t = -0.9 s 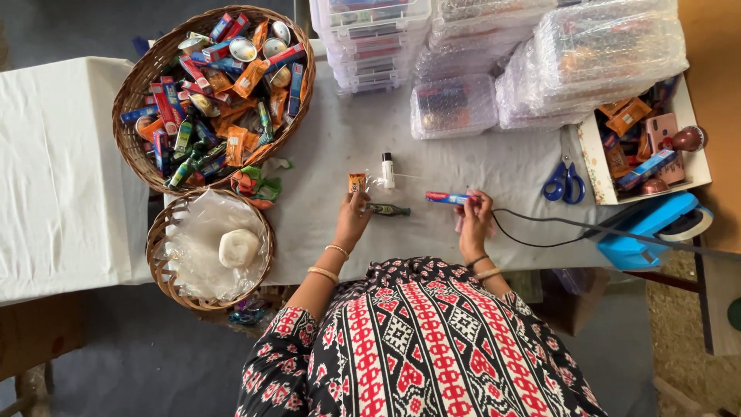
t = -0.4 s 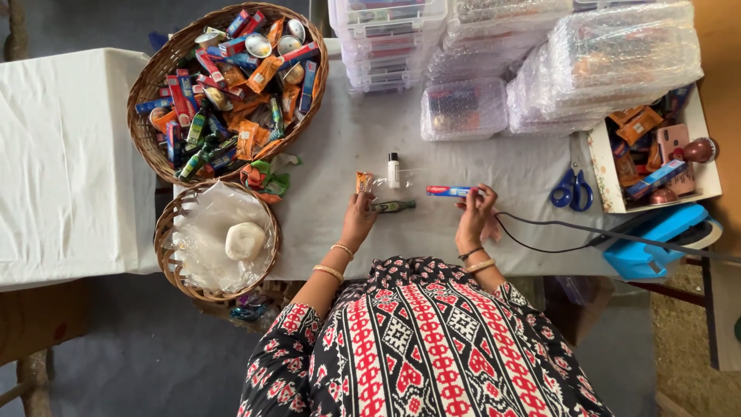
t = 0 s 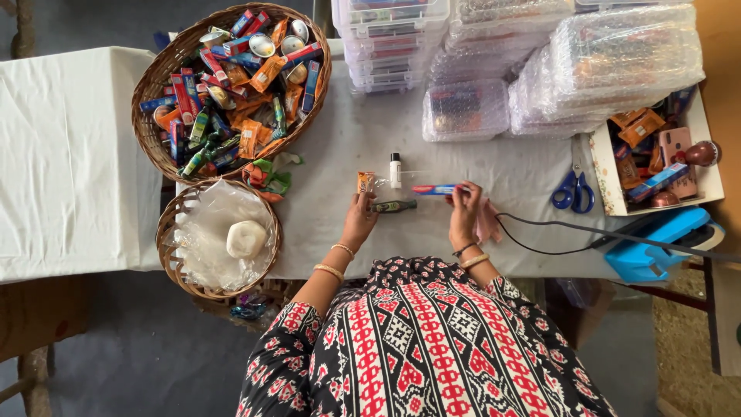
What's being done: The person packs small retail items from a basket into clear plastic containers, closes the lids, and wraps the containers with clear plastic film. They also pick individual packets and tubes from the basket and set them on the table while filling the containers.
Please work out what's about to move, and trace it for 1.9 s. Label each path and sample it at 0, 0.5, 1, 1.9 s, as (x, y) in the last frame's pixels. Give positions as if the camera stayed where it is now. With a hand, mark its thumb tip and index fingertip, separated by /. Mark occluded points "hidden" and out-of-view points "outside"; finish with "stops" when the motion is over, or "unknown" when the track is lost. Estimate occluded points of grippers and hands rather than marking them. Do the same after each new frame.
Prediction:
red and blue toothpaste box: (438, 190) (395, 196) (392, 198) hidden
orange sachet: (366, 182) (366, 182) (364, 182) (391, 192)
left hand: (377, 213)/(374, 196) (376, 213)/(373, 195) (363, 196)/(363, 170) (391, 200)/(387, 176)
right hand: (457, 188)/(464, 181) (436, 187)/(419, 188) (411, 195)/(410, 189) (413, 187)/(417, 171)

